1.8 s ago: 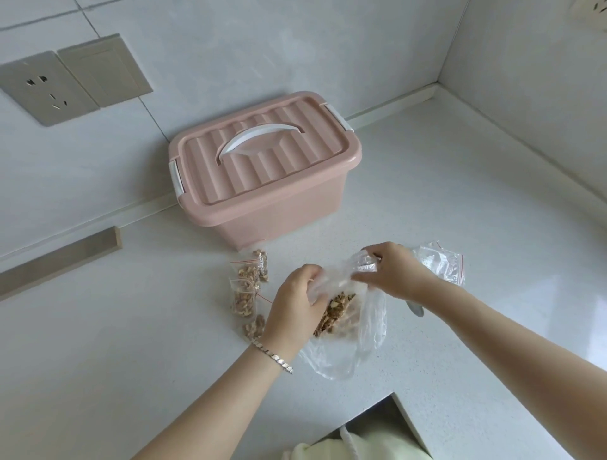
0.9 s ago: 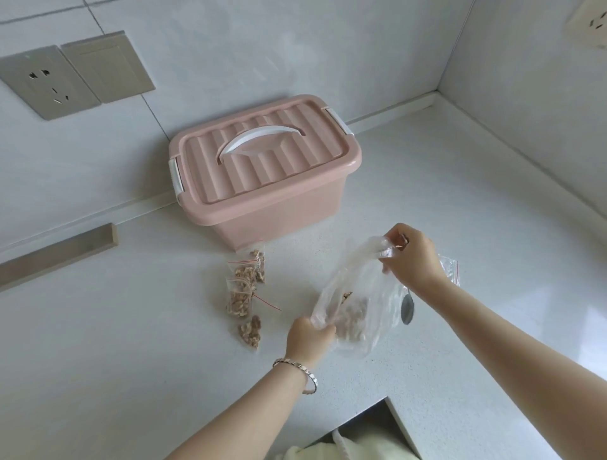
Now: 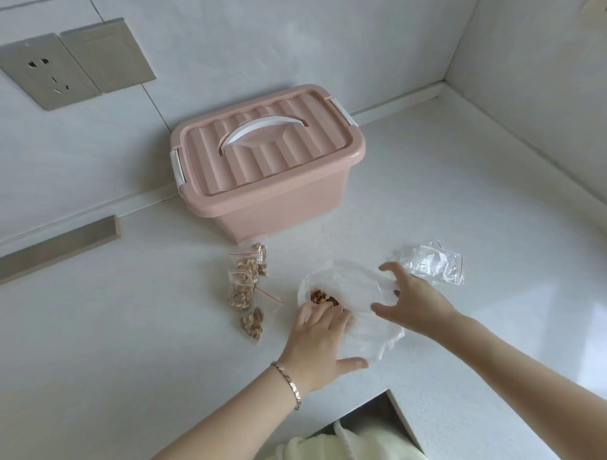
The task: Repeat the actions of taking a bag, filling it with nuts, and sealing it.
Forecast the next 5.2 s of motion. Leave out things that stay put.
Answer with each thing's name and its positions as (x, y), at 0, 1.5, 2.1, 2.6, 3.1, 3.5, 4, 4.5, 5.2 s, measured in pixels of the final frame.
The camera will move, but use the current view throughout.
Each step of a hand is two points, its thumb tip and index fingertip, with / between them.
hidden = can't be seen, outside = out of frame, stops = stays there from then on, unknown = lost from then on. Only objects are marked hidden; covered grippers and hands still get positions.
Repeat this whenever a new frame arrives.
large clear plastic bag of nuts: (349, 305) (335, 330) (329, 334) stops
metal spoon: (412, 300) (412, 300) (407, 288) (395, 328) (387, 330) (370, 332) (384, 332) (386, 302) (360, 304)
small zip bag with red stripe: (255, 318) (255, 318) (255, 318) (281, 305) (274, 312) (272, 343) (268, 348) (300, 333) (297, 330)
left hand: (371, 357)/(349, 322) (318, 344)/(305, 309) (268, 326)/(260, 309) (274, 317)/(258, 283) (270, 322)/(263, 290) (283, 350)/(278, 326) (297, 341)/(282, 328) (328, 333)/(315, 306) (328, 330)/(318, 308)
right hand: (372, 308)/(376, 269) (364, 354)/(350, 291) (443, 242)/(424, 283) (431, 305)/(415, 329) (428, 315)/(407, 333) (411, 314)/(391, 333) (436, 319)/(410, 335) (458, 276)/(426, 300) (410, 290)/(389, 314)

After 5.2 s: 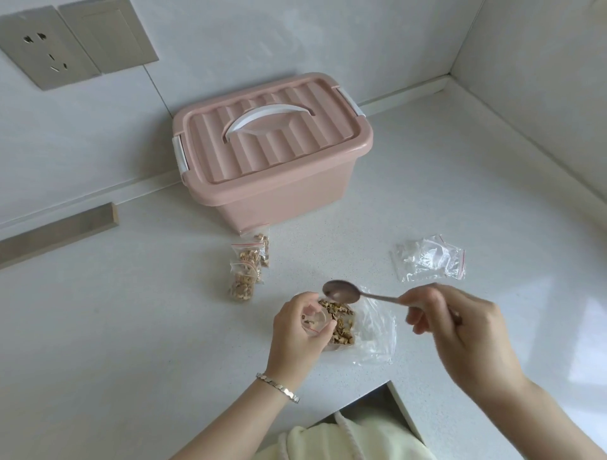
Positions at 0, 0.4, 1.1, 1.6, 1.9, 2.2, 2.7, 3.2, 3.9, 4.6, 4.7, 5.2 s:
metal spoon: (373, 296) (384, 321) (373, 328) (359, 309) (349, 316) (342, 321) (380, 317) (361, 318) (350, 318) (354, 316) (343, 320) (324, 334)
small zip bag with red stripe: (314, 320) (293, 317) (295, 324) (308, 323) (302, 328) (301, 332) (285, 330) (291, 331) (288, 333) (294, 333) stops
left hand: (333, 322)/(323, 299) (318, 316)/(301, 292) (317, 325)/(304, 300) (328, 326)/(317, 300) (327, 326)/(313, 301) (324, 327)/(316, 300) (307, 329)/(294, 305) (311, 332)/(299, 308) (308, 333)/(295, 309) (315, 331)/(302, 304) (318, 334)/(305, 303) (317, 334)/(307, 302)
right hand: (426, 282)/(401, 306) (406, 308)/(395, 325) (420, 315)/(397, 330) (409, 283)/(380, 306) (392, 309)/(371, 320) (382, 311)/(364, 320) (398, 309)/(390, 329) (397, 310)/(378, 323) (383, 314)/(365, 323) (415, 287)/(388, 313) (384, 297)/(362, 320) (346, 327)/(338, 334)

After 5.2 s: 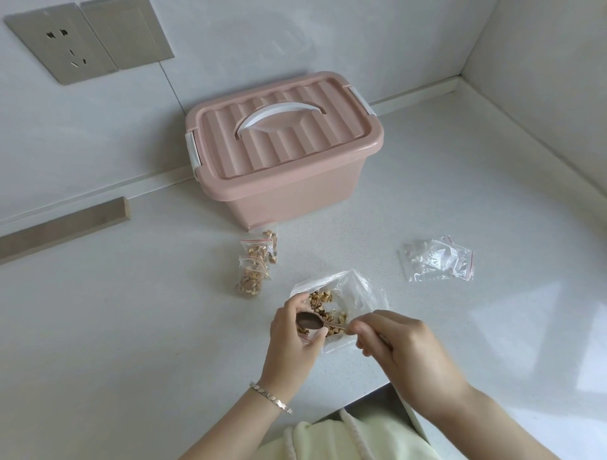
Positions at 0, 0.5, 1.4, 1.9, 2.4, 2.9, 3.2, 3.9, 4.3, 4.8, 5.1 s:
metal spoon: (335, 326) (374, 314) (366, 313) (375, 316) stops
small zip bag with red stripe: (305, 328) (277, 321) (248, 304) stops
small zip bag with red stripe: hidden hidden hidden (441, 257) (443, 266) (354, 302) (345, 299) (356, 308) (355, 310) (359, 321) (355, 325)
left hand: (324, 330)/(315, 297) (296, 320)/(276, 292) (309, 308)/(290, 288) (300, 310)/(298, 297) (295, 300)/(296, 268) (354, 311)/(354, 305) (345, 299)/(339, 299) (368, 310)/(366, 310) (365, 311)/(363, 311) (359, 317)/(363, 332) (348, 324)/(348, 333)
right hand: (356, 320)/(348, 329) (402, 302)/(389, 317) (400, 326)/(403, 326) (447, 281)/(437, 267) (435, 280)/(433, 269) (366, 309)/(366, 305) (364, 304)/(364, 303) (361, 314)/(347, 300) (359, 317)/(347, 303) (364, 316)/(359, 336) (361, 319)/(357, 337)

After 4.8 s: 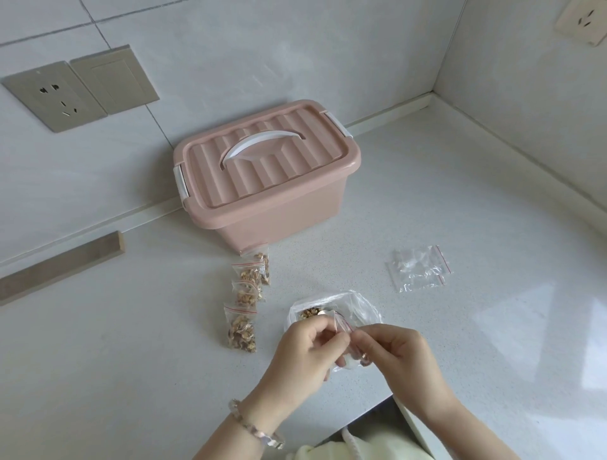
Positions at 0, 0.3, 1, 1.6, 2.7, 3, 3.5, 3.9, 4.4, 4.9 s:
metal spoon: (332, 316) (332, 316) hidden hidden (360, 330) (364, 325) (362, 331) (355, 340) (374, 333) (367, 315)
small zip bag with red stripe: (345, 337) (342, 341) (349, 337) (343, 344) (312, 351) (307, 355) (303, 356) (307, 352) (304, 340) (318, 339)
left hand: (346, 333)/(349, 347) (337, 340)/(336, 350) (376, 352)/(352, 301) (363, 355)/(351, 300) (330, 359)/(322, 337) (323, 354)/(314, 337) (318, 353)/(312, 341) (323, 355)/(320, 337) (319, 351)/(305, 317) (336, 346)/(318, 307)
right hand: (350, 332)/(345, 352) (348, 334)/(345, 353) (358, 328)/(362, 343) (335, 348)/(331, 357) (392, 337)/(400, 333) (400, 313)/(390, 313) (392, 323)/(379, 329) (394, 332)/(380, 340) (428, 320)/(409, 333) (422, 277)/(405, 301)

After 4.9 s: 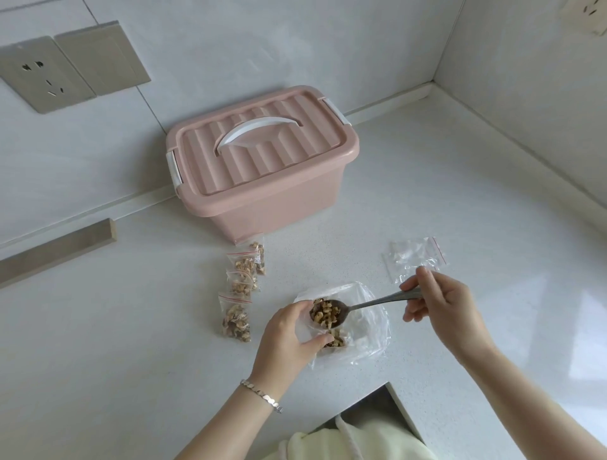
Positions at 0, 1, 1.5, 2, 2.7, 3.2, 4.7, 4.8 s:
metal spoon: (362, 304) (356, 324) (357, 332) (362, 310) (364, 300) (356, 299) (343, 324) (345, 323)
small zip bag with red stripe: (313, 328) (299, 341) (299, 338) (304, 336) (298, 336) (300, 334) (294, 336) (294, 336)
left hand: (331, 336)/(314, 297) (311, 345)/(302, 321) (312, 345)/(301, 318) (322, 343)/(306, 309) (312, 342)/(299, 315) (311, 338)/(299, 312) (305, 338)/(293, 312) (304, 338)/(292, 312)
right hand: (419, 267)/(401, 291) (388, 321)/(377, 324) (402, 322)/(388, 332) (415, 278)/(400, 299) (392, 298)/(384, 296) (384, 312)/(374, 305) (380, 318)/(369, 323) (390, 317)/(373, 322)

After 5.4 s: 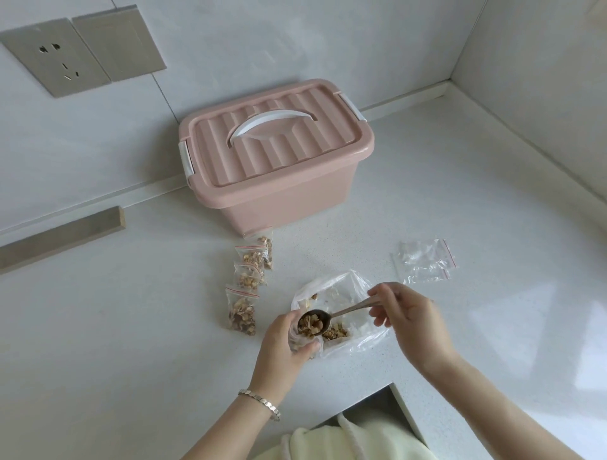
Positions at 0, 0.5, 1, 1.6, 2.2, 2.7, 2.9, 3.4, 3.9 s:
metal spoon: (343, 311) (367, 310) (363, 328) (369, 324) (331, 320) (348, 308) (371, 315) (362, 327) (361, 337)
right hand: (378, 288)/(367, 298) (393, 304)/(382, 302) (401, 317)/(388, 322) (422, 313)/(404, 321) (360, 309)/(347, 313) (384, 305)/(373, 302) (402, 313)/(390, 314) (405, 324)/(390, 326) (394, 329)/(383, 333)

